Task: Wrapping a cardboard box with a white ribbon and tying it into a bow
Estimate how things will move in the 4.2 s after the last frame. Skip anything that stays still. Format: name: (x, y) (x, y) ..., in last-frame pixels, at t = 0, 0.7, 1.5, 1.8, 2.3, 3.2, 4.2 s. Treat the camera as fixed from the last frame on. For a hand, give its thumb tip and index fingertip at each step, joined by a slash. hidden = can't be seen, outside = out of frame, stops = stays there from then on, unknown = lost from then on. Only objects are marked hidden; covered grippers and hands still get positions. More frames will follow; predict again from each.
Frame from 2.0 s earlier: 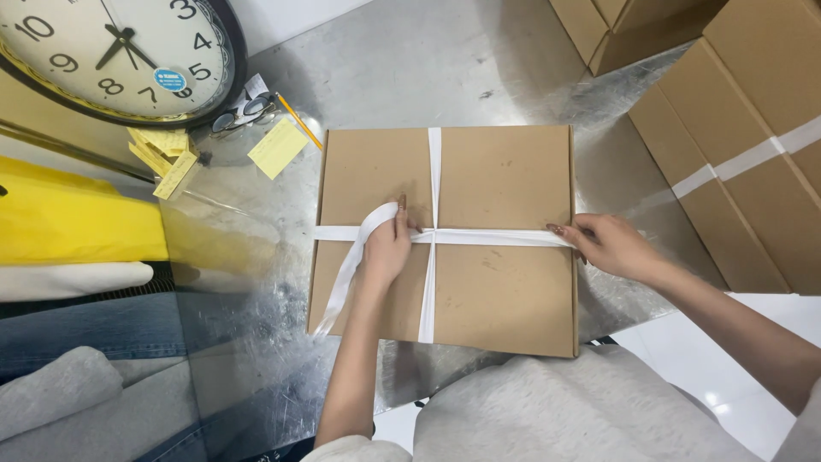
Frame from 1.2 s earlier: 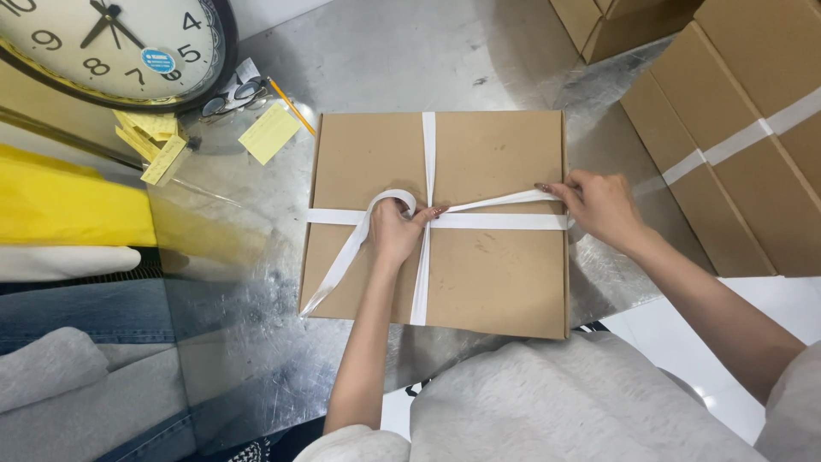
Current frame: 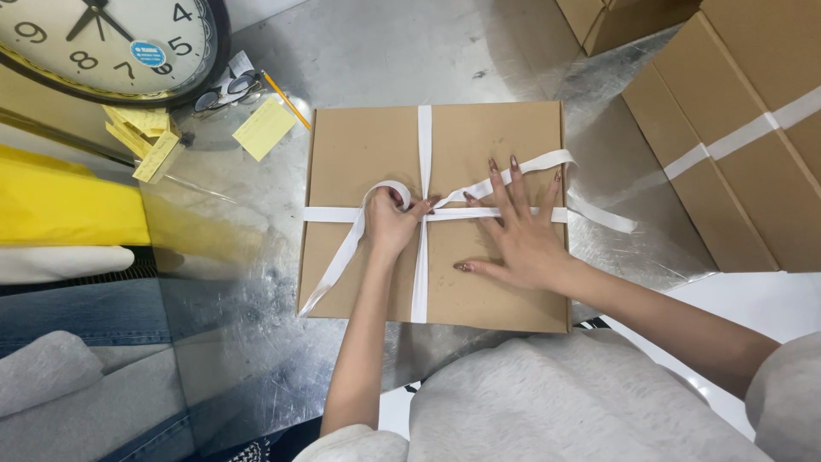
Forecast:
left hand: (427, 205)/(402, 203) (429, 204)/(403, 200) (425, 203)/(400, 199) (424, 204)/(400, 200) (442, 210)/(397, 204) (444, 211)/(404, 199) (397, 193)/(378, 205)
right hand: (463, 270)/(468, 202) (474, 262)/(469, 238) (465, 265)/(470, 224) (469, 233)/(481, 222) (563, 267)/(577, 270) (530, 261)/(535, 227) (459, 162)/(459, 175)

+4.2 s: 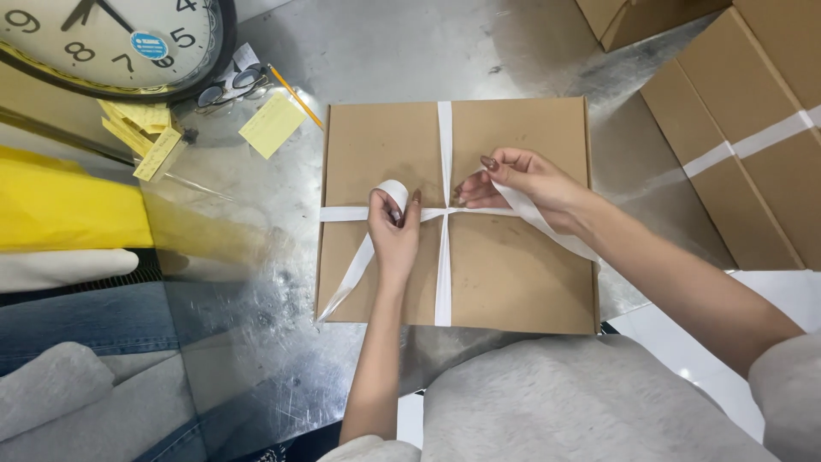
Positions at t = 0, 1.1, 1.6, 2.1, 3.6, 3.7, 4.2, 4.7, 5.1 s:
white ribbon: (445, 210) (418, 184) (418, 190) (418, 194) (416, 180) stops
left hand: (414, 196)/(396, 208) (309, 230)/(321, 214) (229, 321)/(234, 312) (366, 243)/(352, 230) (413, 122)/(418, 137) (409, 124)/(414, 142) (385, 143)/(398, 158) (390, 179)/(391, 195) (404, 199)/(392, 190)
right hand: (485, 166)/(485, 179) (396, 152)/(398, 162) (396, 156)/(398, 164) (396, 161)/(394, 166) (401, 194)/(395, 186) (400, 196)/(395, 188) (400, 173)/(403, 169) (400, 156)/(401, 156) (397, 161)/(398, 160)

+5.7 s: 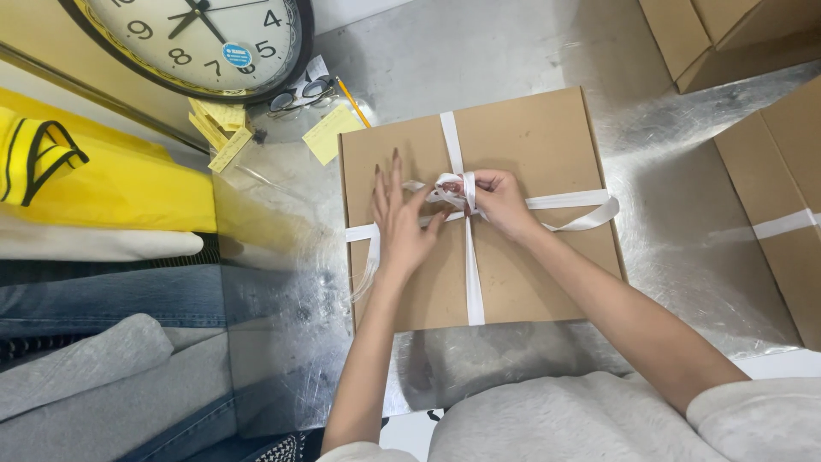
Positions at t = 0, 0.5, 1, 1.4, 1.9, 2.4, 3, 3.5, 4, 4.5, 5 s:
left hand: (441, 215)/(434, 184) (446, 236)/(449, 225) (407, 322)/(406, 319) (387, 270)/(372, 274) (455, 222)/(456, 228) (439, 221)/(452, 228) (440, 214)/(429, 189) (438, 206)/(438, 190) (434, 195)/(442, 192) (433, 198)/(442, 206) (428, 199)/(442, 205)
right hand: (451, 183)/(452, 182) (446, 177)/(449, 175) (443, 180)/(448, 175) (447, 181)/(451, 177) (445, 180)/(449, 174) (439, 201)/(431, 177) (441, 203)/(435, 173) (446, 201)/(440, 173) (442, 206)/(438, 170) (442, 219)/(439, 176) (442, 223)/(439, 208)

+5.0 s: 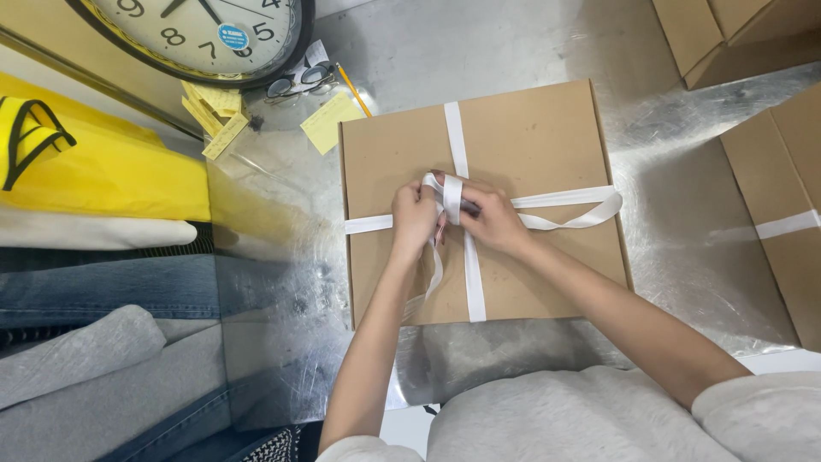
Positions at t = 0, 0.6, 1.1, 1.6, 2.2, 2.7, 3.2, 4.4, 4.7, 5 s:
white ribbon: (454, 203) (458, 202) (459, 203) (465, 198) (474, 195) (471, 197) (474, 201) (470, 205) stops
left hand: (428, 189)/(443, 195) (425, 185)/(442, 193) (422, 192)/(440, 190) (417, 195)/(433, 190) (413, 197)/(430, 197) (413, 200)/(429, 202) (420, 201)/(432, 202) (411, 205)/(416, 204) (400, 199)/(415, 203) (405, 201)/(414, 201)
right hand: (444, 213)/(440, 198) (444, 207)/(442, 191) (454, 207)/(442, 190) (479, 197)/(473, 187) (506, 181)/(502, 177) (513, 174)/(503, 166) (514, 194)/(505, 177) (515, 186)/(516, 183) (535, 189)/(534, 181) (535, 182)/(529, 182)

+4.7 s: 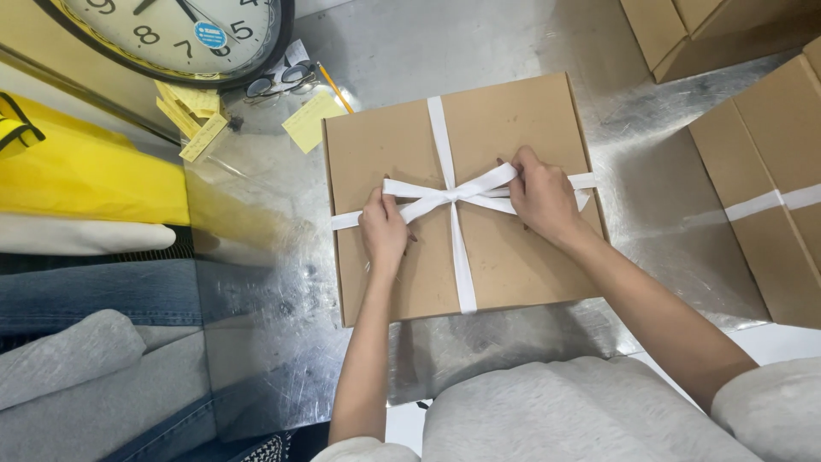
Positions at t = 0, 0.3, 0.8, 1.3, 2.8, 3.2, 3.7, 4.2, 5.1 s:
left hand: (385, 195)/(399, 198) (390, 197)/(399, 197) (390, 204)/(389, 186) (393, 206)/(393, 185) (410, 226)/(386, 194) (406, 239)/(387, 200) (409, 244)/(387, 207) (365, 265)/(357, 253) (392, 237)/(386, 235)
right hand: (517, 180)/(516, 172) (516, 174)/(511, 173) (518, 162)/(513, 157) (521, 163)/(517, 155) (506, 155)/(511, 166) (487, 134)/(490, 137) (489, 136)/(491, 132) (524, 144)/(524, 133) (499, 270)/(502, 271)

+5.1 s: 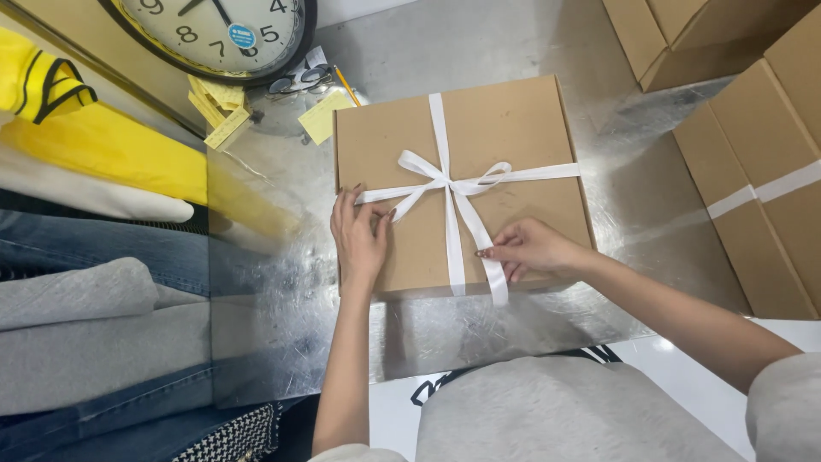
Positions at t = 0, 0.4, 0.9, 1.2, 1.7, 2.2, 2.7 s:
flat brown cardboard box: (459, 189) (459, 189) (469, 187) (504, 167) (525, 150) stops
white ribbon: (448, 182) (447, 184) (460, 185) (498, 165) (518, 147) stops
left hand: (388, 218)/(383, 215) (371, 241)/(353, 230) (351, 249)/(345, 229) (401, 237)/(387, 220) (439, 164)/(422, 135) (472, 122)/(470, 113) (491, 170)/(467, 153)
right hand: (485, 252)/(490, 256) (518, 229)/(525, 240) (581, 204)/(592, 188) (623, 171)/(629, 181) (569, 148)/(569, 124) (586, 157)/(588, 162) (585, 167)/(590, 150)

